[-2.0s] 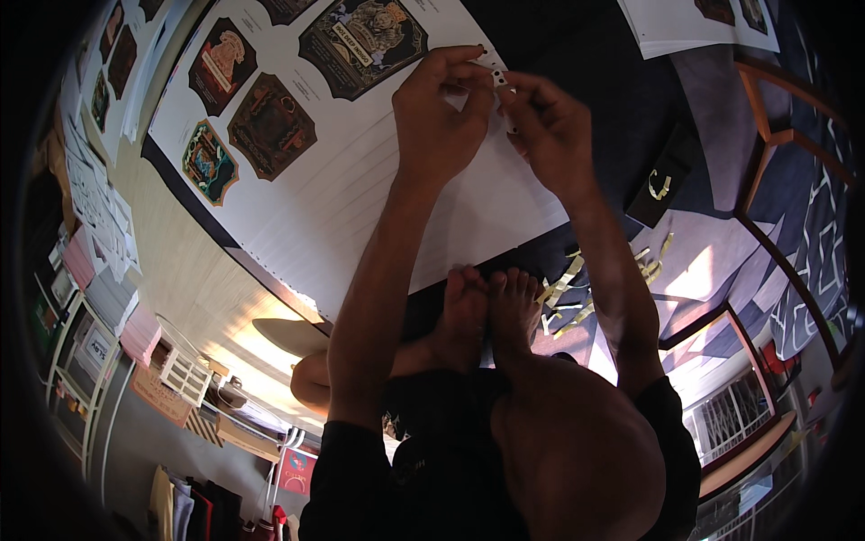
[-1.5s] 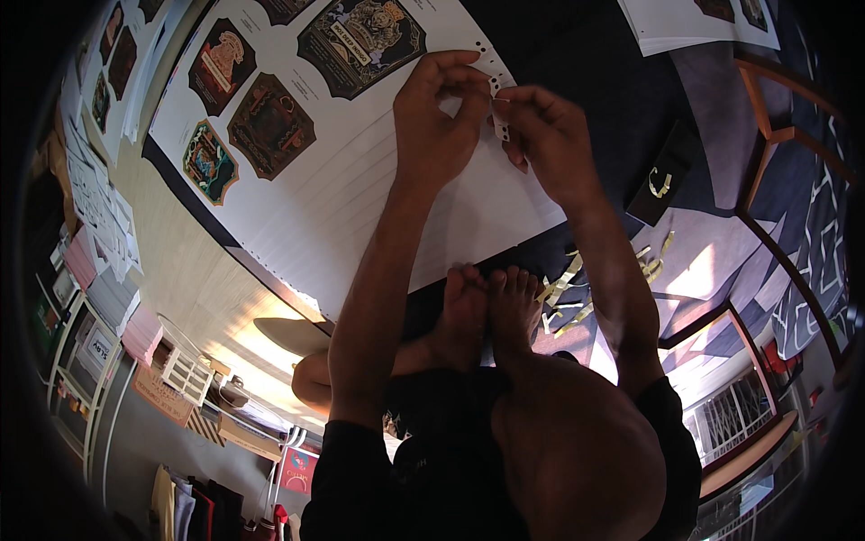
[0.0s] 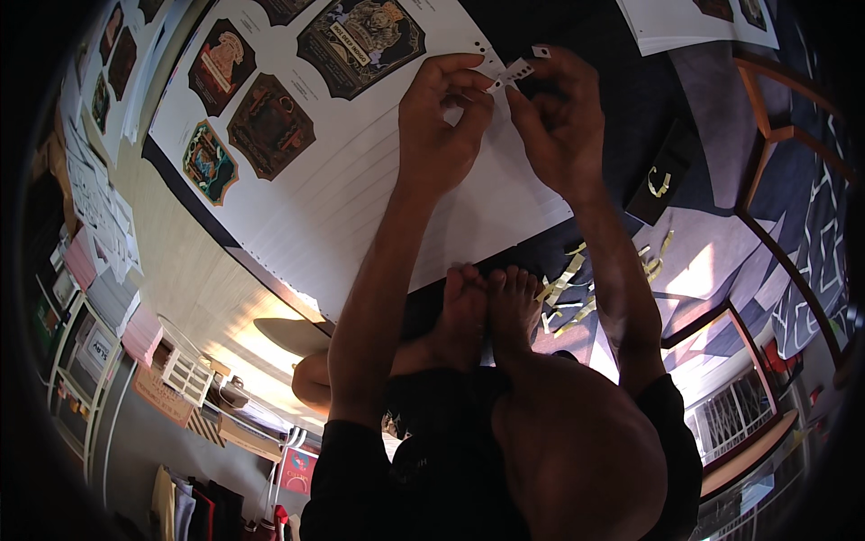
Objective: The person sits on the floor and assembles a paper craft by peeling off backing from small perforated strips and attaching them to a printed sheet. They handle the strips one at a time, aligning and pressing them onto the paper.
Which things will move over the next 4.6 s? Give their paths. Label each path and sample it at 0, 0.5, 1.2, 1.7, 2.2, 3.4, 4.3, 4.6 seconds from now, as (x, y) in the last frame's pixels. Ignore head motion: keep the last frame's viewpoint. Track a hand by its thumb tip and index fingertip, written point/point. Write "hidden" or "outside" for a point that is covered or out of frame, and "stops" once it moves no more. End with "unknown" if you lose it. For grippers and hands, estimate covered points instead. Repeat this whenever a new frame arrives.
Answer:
white backing strip with black dot stickers: (510, 74) (514, 88) (515, 97) (505, 115) hidden hidden hidden hidden
small white tab with black dot: (541, 51) (560, 45) (590, 61) (561, 47) (525, 22) (523, 33) (527, 24) (508, 21)
left hand: (484, 102)/(480, 62) (494, 102)/(479, 61) (504, 113)/(484, 60) (507, 125)/(495, 67) (480, 118)/(469, 65) (476, 118)/(474, 66) (480, 115)/(474, 65) (477, 101)/(465, 45)
right hand: (512, 96)/(543, 50) (515, 110)/(556, 50) (547, 109)/(584, 62) (531, 101)/(564, 51) (506, 66)/(529, 27) (506, 64)/(528, 38) (505, 51)/(529, 31) (493, 54)/(513, 27)

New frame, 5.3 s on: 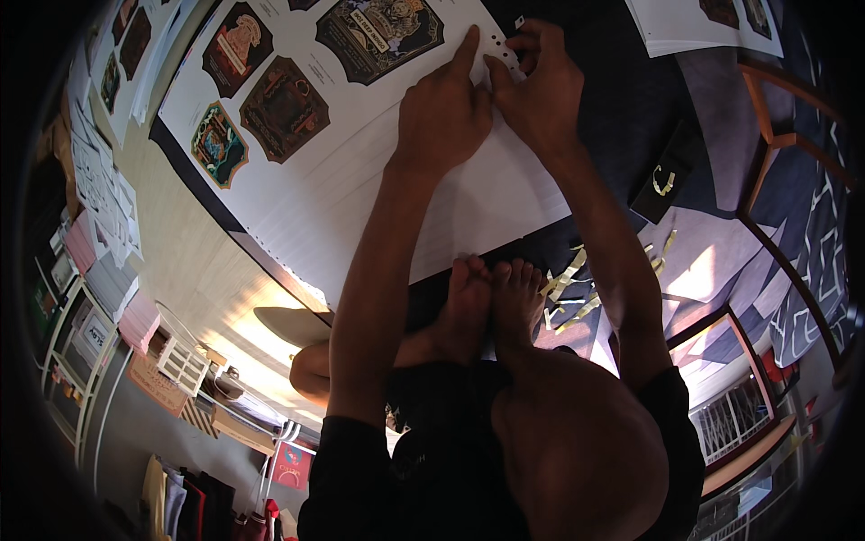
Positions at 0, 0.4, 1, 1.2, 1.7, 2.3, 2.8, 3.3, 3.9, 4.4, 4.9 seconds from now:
small white tab with black dot: (519, 22) (520, 22) (522, 20) (522, 19) (524, 17) (541, 32) (550, 35) (548, 29) (542, 25) (527, 29) (505, 23)
left hand: (478, 91)/(471, 36) (473, 82)/(462, 31) (470, 77)/(469, 33) (477, 83)/(485, 44) (477, 80)/(483, 42) (468, 73)/(467, 36) (477, 69)/(452, 28) (478, 72)/(473, 34) (480, 76)/(482, 40) (477, 76)/(481, 35) (471, 79)/(486, 40)
right hand: (490, 59)/(522, 26) (493, 61)/(523, 26) (504, 57)/(493, 25) (508, 59)/(496, 25) (501, 59)/(528, 21) (498, 59)/(538, 43) (511, 54)/(546, 43) (507, 51)/(543, 41) (510, 52)/(542, 35) (496, 55)/(526, 36) (498, 46)/(513, 29)

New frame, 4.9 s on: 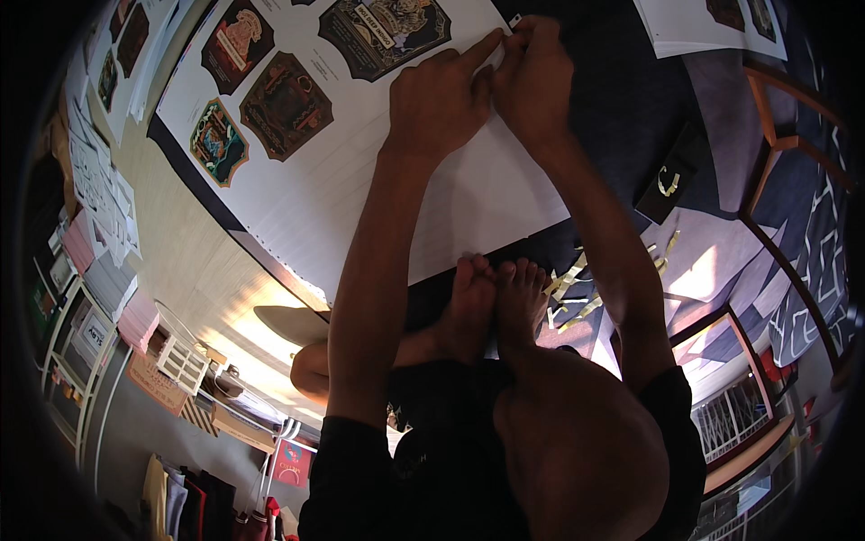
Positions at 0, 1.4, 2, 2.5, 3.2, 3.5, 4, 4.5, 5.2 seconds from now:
small white tab with black dot: (514, 20) (564, 52) (545, 52) (538, 55) (536, 57) (538, 55) (547, 40) (543, 69) (538, 89)
left hand: (478, 76)/(494, 37) (491, 89)/(493, 44) (492, 100)/(490, 42) (492, 104)/(502, 58) (493, 111)/(513, 78) (495, 108)/(512, 77) (495, 106)/(512, 75) (526, 88)/(524, 86) (525, 99)/(522, 95)
right hand: (507, 43)/(522, 26) (543, 68)/(561, 57) (530, 67)/(545, 58) (528, 69)/(539, 62) (528, 69)/(536, 63) (535, 66)/(541, 58) (527, 58)/(550, 47) (550, 113)/(544, 75) (554, 101)/(550, 91)

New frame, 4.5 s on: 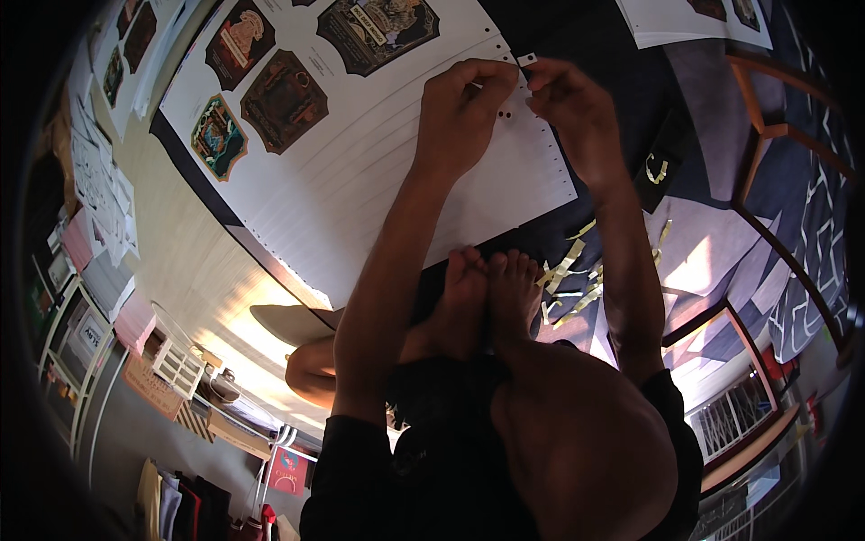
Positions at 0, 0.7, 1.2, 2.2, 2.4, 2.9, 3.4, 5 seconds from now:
white backing strip with black dot stickers: (504, 114) (505, 123) hidden hidden hidden (496, 119) (503, 115) (496, 130)
small white tab with black dot: (526, 60) (521, 79) hidden hidden hidden hidden hidden hidden
left hand: (510, 77)/(509, 77) (510, 89)/(507, 86) (497, 109)/(495, 81) (500, 121)/(508, 83) (502, 121)/(508, 83) (480, 111)/(464, 68) (490, 122)/(471, 75) (504, 133)/(502, 95)
right hand: (534, 102)/(527, 66) (537, 89)/(533, 81) (538, 88)/(530, 69) (537, 84)/(534, 71) (533, 67)/(545, 61) (534, 73)/(537, 73) (528, 115)/(524, 111) (556, 104)/(549, 95)

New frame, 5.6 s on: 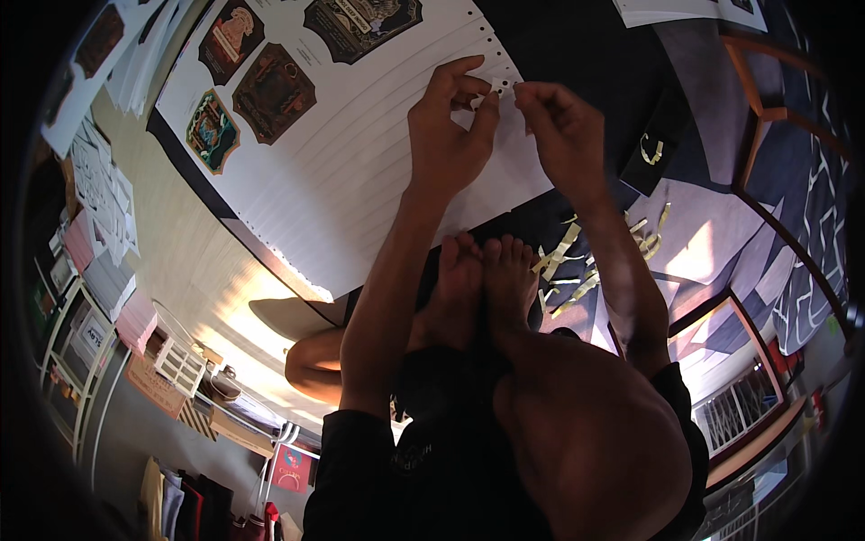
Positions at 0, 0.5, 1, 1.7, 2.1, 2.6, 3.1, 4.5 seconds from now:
white backing strip with black dot stickers: (492, 92) (487, 98) (485, 105) (482, 106) (481, 106) (486, 96) (480, 105) (476, 121)
left hand: (492, 98)/(479, 64) (494, 102)/(485, 67) (491, 113)/(489, 72) (501, 119)/(506, 76) (492, 113)/(482, 62) (489, 103)/(464, 57) (490, 107)/(482, 66) (485, 119)/(475, 71)
right hand: (520, 95)/(515, 94) (519, 94)/(518, 91) (526, 79)/(523, 73) (520, 74)/(521, 73) (518, 63)/(534, 62) (508, 103)/(504, 100) (513, 102)/(511, 101) (520, 79)/(542, 82)

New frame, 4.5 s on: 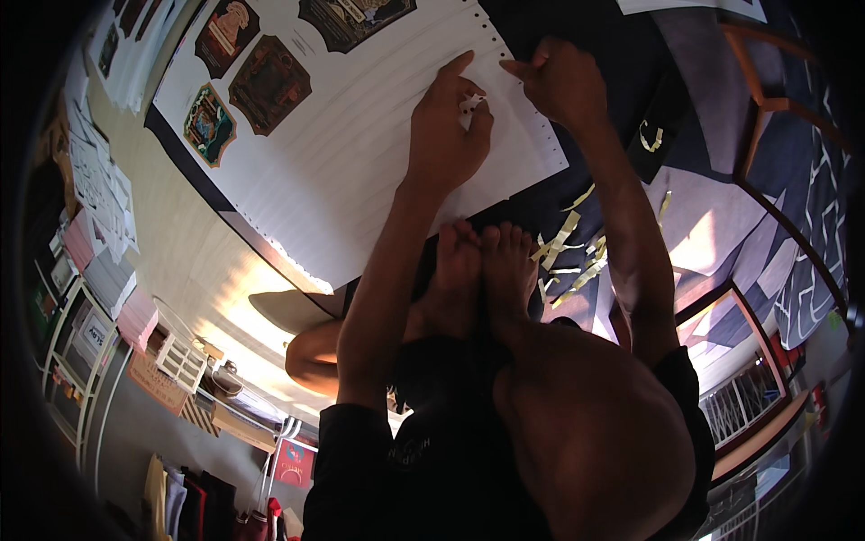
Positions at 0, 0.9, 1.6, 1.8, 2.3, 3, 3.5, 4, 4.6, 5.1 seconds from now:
white backing strip with black dot stickers: (472, 107) hidden hidden hidden (492, 116) (488, 122) hidden hidden (502, 121) (514, 123)
left hand: (481, 105)/(470, 57) (492, 126)/(494, 80) (506, 131)/(517, 87) (509, 135)/(513, 91) (483, 128)/(463, 72) (488, 132)/(483, 89) (509, 141)/(513, 96) (511, 140)/(525, 100) (483, 130)/(465, 88) (500, 138)/(481, 95)
right hand: (517, 66)/(538, 69) (547, 96)/(540, 90) (529, 85)/(532, 90) (525, 79)/(540, 89) (541, 105)/(536, 109) (527, 124)/(527, 120) (544, 107)/(539, 96) (541, 98)/(544, 92) (530, 129)/(527, 127) (524, 137)/(520, 136)

